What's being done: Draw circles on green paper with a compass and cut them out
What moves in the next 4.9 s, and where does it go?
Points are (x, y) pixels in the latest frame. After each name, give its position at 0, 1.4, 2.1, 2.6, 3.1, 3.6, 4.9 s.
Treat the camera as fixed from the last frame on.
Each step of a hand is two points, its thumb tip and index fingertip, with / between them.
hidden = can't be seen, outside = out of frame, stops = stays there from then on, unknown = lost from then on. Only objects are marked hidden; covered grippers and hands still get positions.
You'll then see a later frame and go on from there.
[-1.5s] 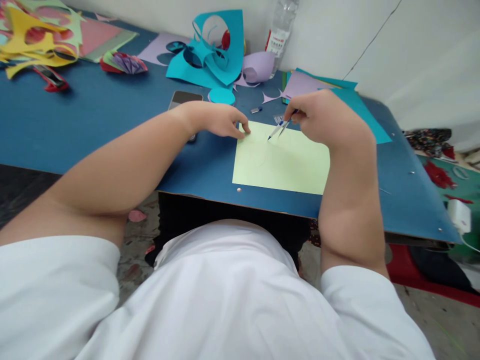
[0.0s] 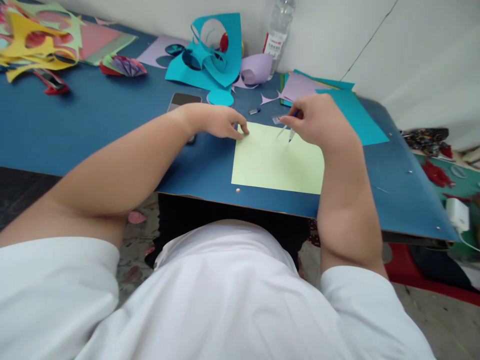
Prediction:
white and blue drawing compass: (289, 126) (288, 143) (288, 140) (288, 140) (278, 144) stops
left hand: (245, 142)/(246, 136) (249, 143)/(247, 135) (249, 142)/(247, 136) (251, 142)/(246, 135) (246, 141)/(245, 135) (255, 144)/(247, 136) (253, 144)/(247, 136)
right hand: (274, 119)/(281, 126) (298, 135)/(297, 138) (293, 135)/(295, 138) (296, 134)/(296, 138) (285, 144)/(279, 147) (277, 147)/(277, 149) (272, 147)/(277, 152)

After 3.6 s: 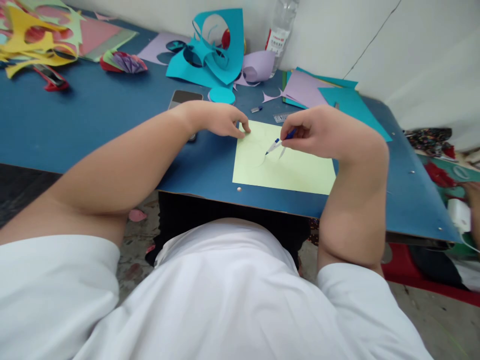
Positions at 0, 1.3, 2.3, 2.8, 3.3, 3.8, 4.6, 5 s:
white and blue drawing compass: (280, 143) (278, 145) (279, 144) (278, 145) (279, 145) (280, 143) (289, 141) (290, 141)
left hand: (256, 143)/(248, 134) (254, 142)/(248, 134) (249, 140)/(247, 133) (249, 139)/(247, 133) (247, 139)/(246, 133) (247, 141)/(247, 133) (254, 142)/(248, 133) (246, 139)/(247, 134)
right hand: (279, 146)/(279, 147) (274, 146)/(279, 150) (277, 146)/(278, 150) (278, 145)/(277, 150) (279, 147)/(280, 150) (279, 145)/(281, 149) (278, 131)/(286, 143) (279, 134)/(289, 143)

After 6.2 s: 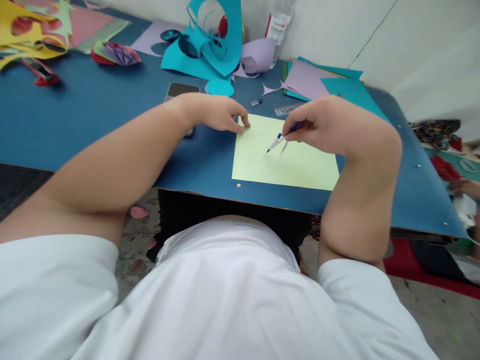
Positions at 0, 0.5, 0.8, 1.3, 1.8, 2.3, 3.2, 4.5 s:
white and blue drawing compass: (281, 139) (280, 138) (282, 136) (284, 137) (281, 141) (282, 141) (285, 142) (296, 135)
right hand: (275, 136)/(279, 145) (283, 131)/(278, 139) (283, 127)/(278, 136) (293, 130)/(285, 130) (277, 125)/(274, 137) (281, 133)/(274, 138) (286, 125)/(275, 131) (297, 121)/(300, 130)

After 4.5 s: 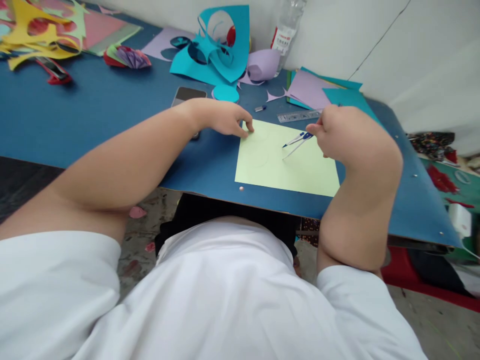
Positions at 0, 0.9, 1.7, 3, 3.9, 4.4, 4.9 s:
white and blue drawing compass: (298, 141) (289, 154) (285, 148) (299, 146) (291, 159) (293, 157) (303, 150)
left hand: (252, 140)/(250, 133) (252, 141)/(250, 133) (256, 142)/(250, 134) (261, 145)/(252, 133) (262, 142)/(252, 133) (255, 142)/(252, 133) (257, 143)/(250, 133)
right hand: (300, 128)/(302, 137) (297, 131)/(300, 149) (290, 128)/(293, 147) (312, 135)/(301, 141) (283, 140)/(293, 152) (300, 141)/(305, 156) (313, 138)/(310, 149)

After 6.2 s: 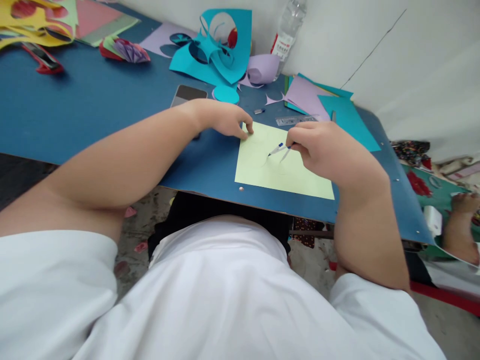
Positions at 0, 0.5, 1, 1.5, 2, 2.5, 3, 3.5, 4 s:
white and blue drawing compass: (283, 148) (285, 161) (289, 150) (287, 149) (291, 148) (291, 147) (291, 147) (292, 147) (288, 150)
left hand: (257, 147)/(250, 136) (257, 146)/(250, 136) (259, 146)/(251, 136) (246, 138)/(249, 134) stops

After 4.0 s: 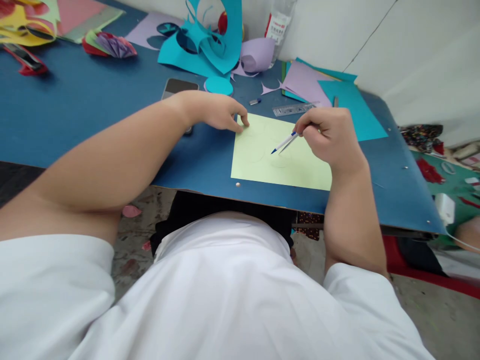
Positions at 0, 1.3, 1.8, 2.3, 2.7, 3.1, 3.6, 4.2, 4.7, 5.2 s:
right hand: (299, 132)/(295, 139) (289, 126)/(283, 129) (282, 132)/(279, 133) (274, 123)/(279, 121) (281, 125)/(284, 122) (275, 135)/(281, 134) (276, 137)/(282, 134) (274, 137)/(280, 140) (282, 130)/(283, 133) (284, 133)/(279, 136)

